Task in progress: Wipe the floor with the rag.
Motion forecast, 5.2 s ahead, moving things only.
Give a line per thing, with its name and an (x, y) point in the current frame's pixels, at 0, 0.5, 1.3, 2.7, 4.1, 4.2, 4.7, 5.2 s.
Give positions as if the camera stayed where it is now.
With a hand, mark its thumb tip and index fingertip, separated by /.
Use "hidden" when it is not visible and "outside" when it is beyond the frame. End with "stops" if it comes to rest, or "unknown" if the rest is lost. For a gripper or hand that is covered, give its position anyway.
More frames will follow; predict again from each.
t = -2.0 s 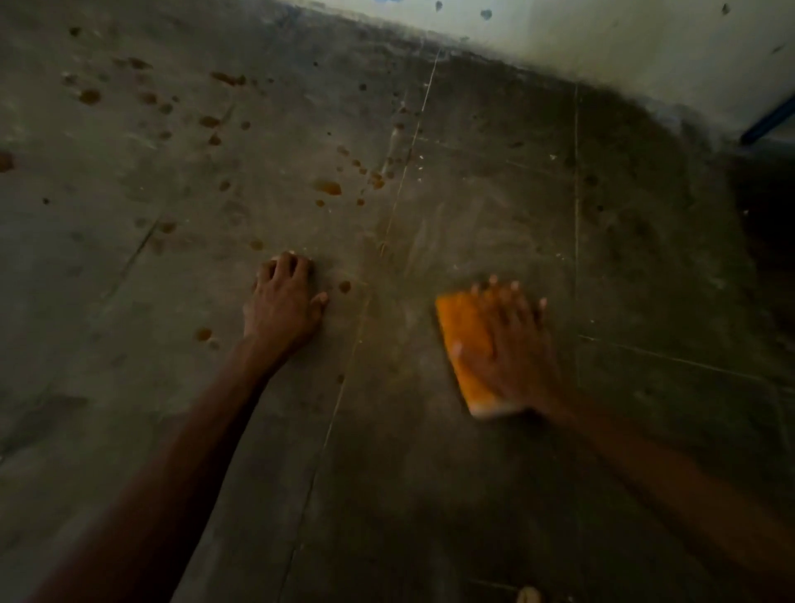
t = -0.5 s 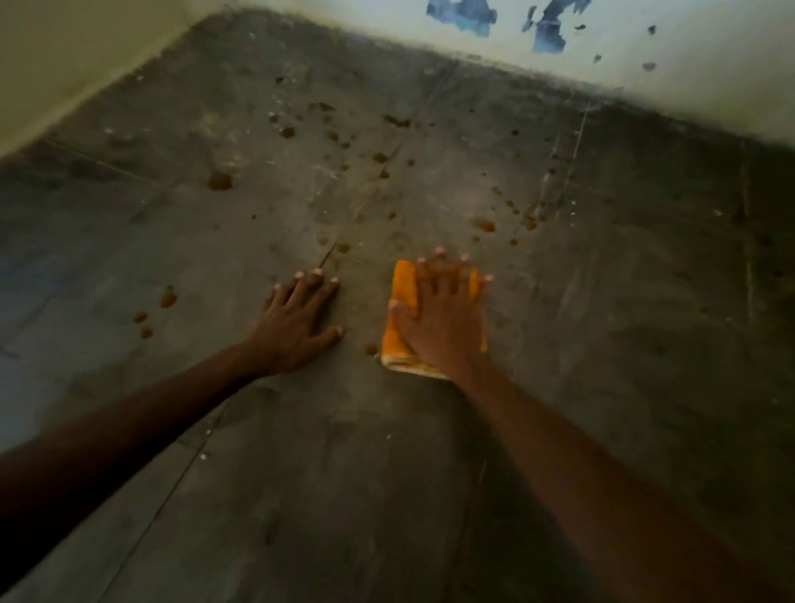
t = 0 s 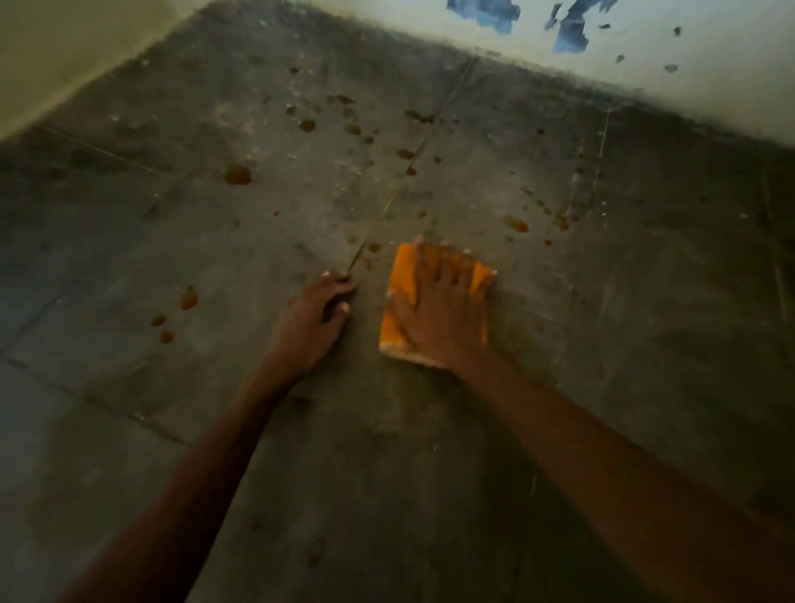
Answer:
folded orange rag: (437, 307) (399, 350) (345, 342) outside (269, 256) (265, 218) (187, 208) (162, 202)
left hand: (348, 304)/(353, 280) (318, 363)/(319, 334) (183, 448)/(193, 396) outside (143, 280)/(90, 231) (164, 265)/(96, 218) (165, 251)/(73, 214) (169, 259)/(26, 230)
right hand: (394, 290)/(429, 245) (352, 345)/(369, 293) (293, 341)/(301, 297) outside (223, 250)/(254, 220) (221, 214)/(246, 177) (167, 227)/(135, 194) (143, 232)/(95, 198)

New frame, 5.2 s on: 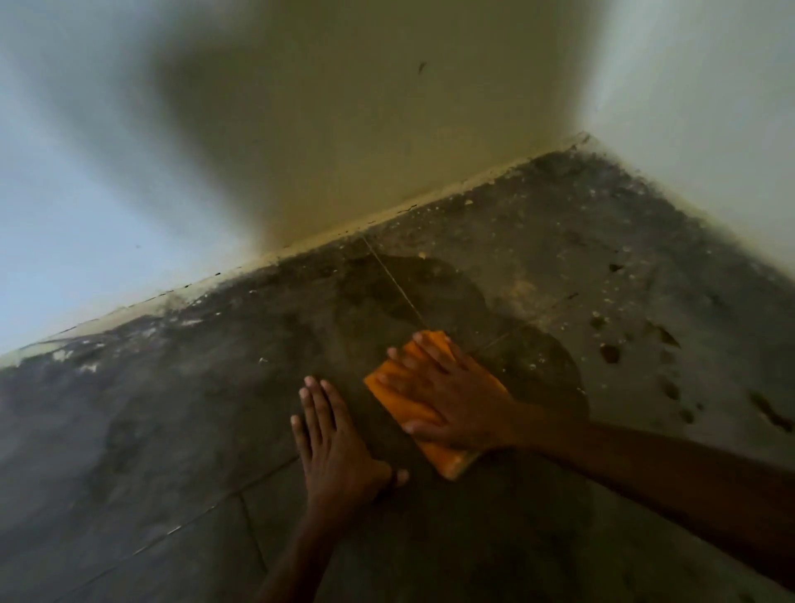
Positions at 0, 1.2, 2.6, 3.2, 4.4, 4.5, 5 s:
folded orange rag: (437, 400) (600, 508) outside outside outside outside outside
left hand: (413, 469)/(320, 376) (517, 445)/(495, 387) outside/(790, 572) outside outside outside outside
right hand: (405, 422)/(384, 365) (562, 491)/(575, 431) outside outside outside outside outside

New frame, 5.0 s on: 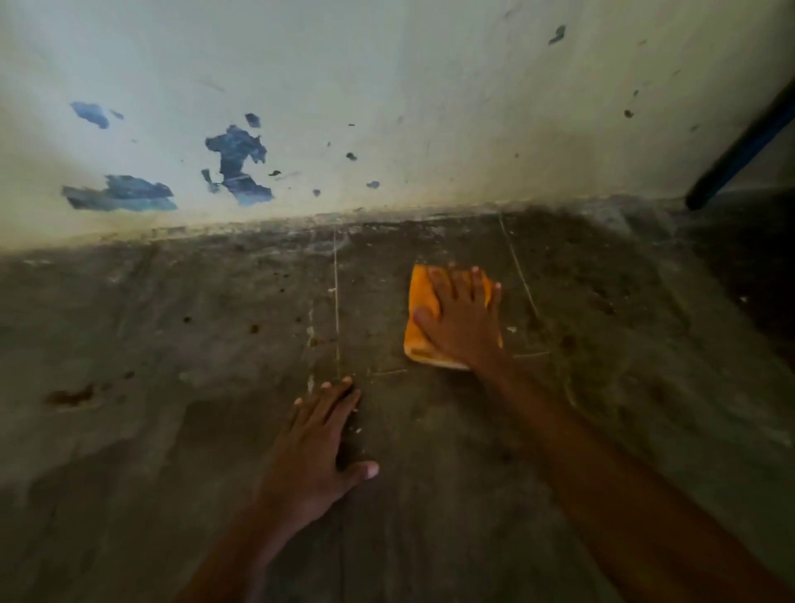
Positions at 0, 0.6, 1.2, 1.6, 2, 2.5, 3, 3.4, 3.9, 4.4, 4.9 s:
folded orange rag: (453, 318) (351, 331) (307, 351) (279, 380) (239, 380) (200, 347) (156, 359) (135, 414) (148, 434) (107, 299) (92, 331)
left hand: (382, 459)/(356, 376) (302, 434)/(270, 356) (230, 462)/(189, 375) (227, 469)/(193, 392) (217, 462)/(149, 381) (147, 483)/(68, 407) (124, 500)/(23, 433) (111, 519)/(14, 445) outside outside (5, 371)/outside
right hand: (415, 311)/(434, 273) (312, 331)/(332, 286) (271, 348)/(289, 301) (251, 385)/(259, 338) (212, 390)/(209, 347) (170, 358)/(171, 319) (120, 375)/(126, 320) (114, 440)/(96, 381) (108, 456)/(119, 393) (47, 299)/(91, 262) (46, 337)/(57, 291)

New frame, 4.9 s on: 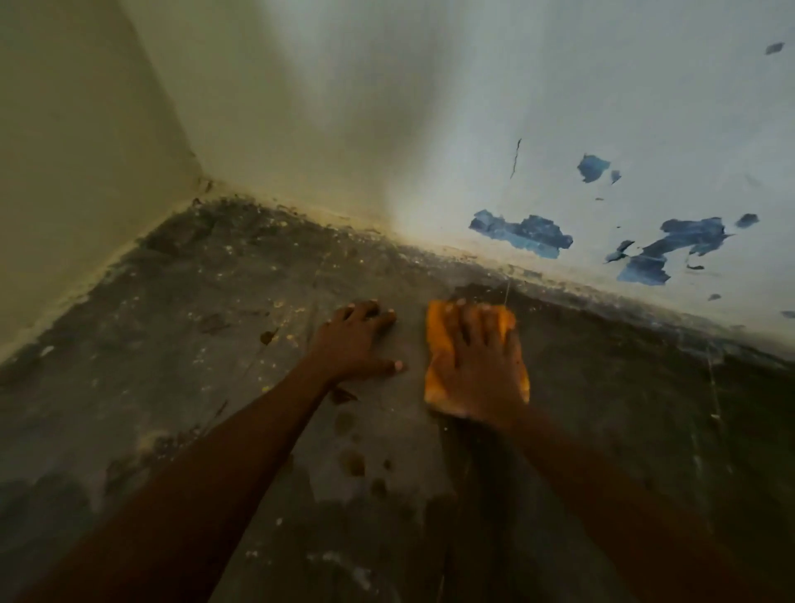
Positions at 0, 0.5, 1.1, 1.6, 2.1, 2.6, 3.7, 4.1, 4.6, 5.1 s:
folded orange rag: (476, 359) (410, 471) (375, 456) (320, 415) (313, 404) (327, 393) (298, 281) (317, 377) (294, 408) (225, 392)
left hand: (400, 365)/(391, 309) (333, 394)/(334, 352) (191, 405)/(195, 352) (189, 408)/(195, 353) (201, 409)/(202, 349) (199, 407)/(200, 352) (201, 388)/(199, 346) (181, 393)/(194, 364) (74, 420)/(56, 375) (75, 444)/(53, 391)
right hand: (439, 348)/(453, 306) (361, 501)/(370, 410) (353, 495)/(337, 407) (276, 424)/(276, 360) (278, 416)/(272, 356) (292, 402)/(291, 348) (262, 278)/(270, 249) (277, 420)/(271, 345) (249, 438)/(237, 369) (191, 418)/(175, 371)

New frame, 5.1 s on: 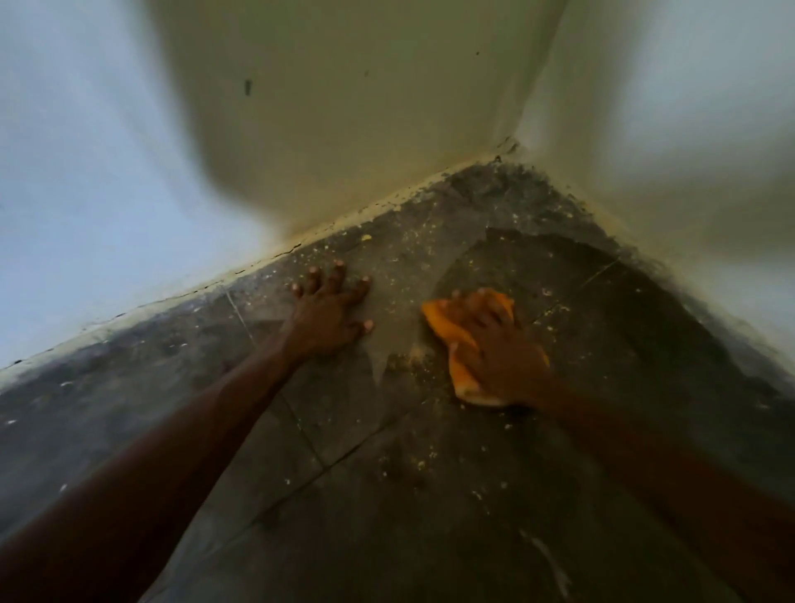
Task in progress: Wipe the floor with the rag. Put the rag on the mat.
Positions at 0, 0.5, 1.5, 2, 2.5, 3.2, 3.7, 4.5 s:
folded orange rag: (484, 348) (457, 344) (523, 289) (548, 278) (444, 326) (464, 387) (484, 387) hidden
left hand: (372, 324)/(369, 274) (332, 293)/(351, 264) (435, 307)/(431, 277) (419, 306)/(430, 272) (251, 326)/(264, 297) (347, 354)/(356, 352) (465, 340)/(458, 338) unknown
right hand: (453, 353)/(449, 307) (433, 347)/(421, 303) (490, 277)/(506, 241) (513, 266)/(531, 240) (406, 316)/(418, 282) (436, 376)/(435, 332) (493, 355)/(500, 348) unknown

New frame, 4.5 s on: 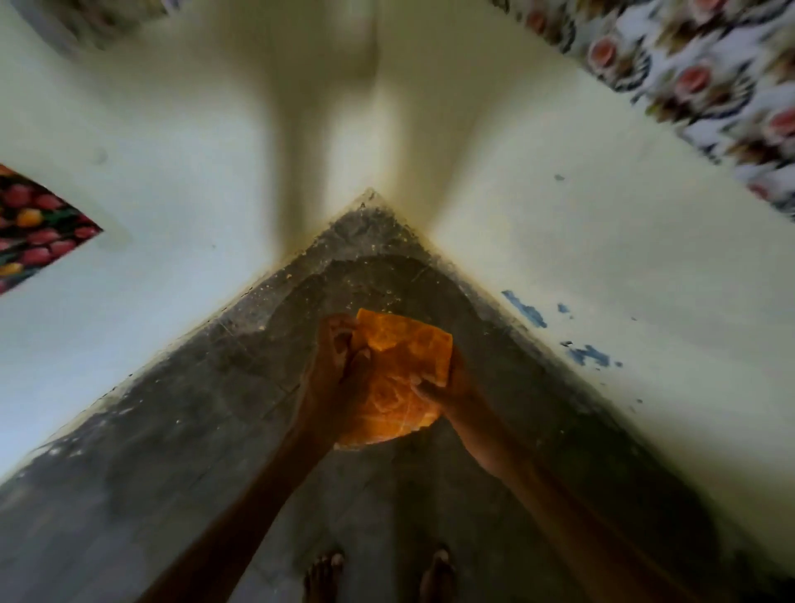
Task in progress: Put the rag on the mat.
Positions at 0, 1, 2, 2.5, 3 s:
folded orange rag: (395, 377) hidden hidden outside hidden

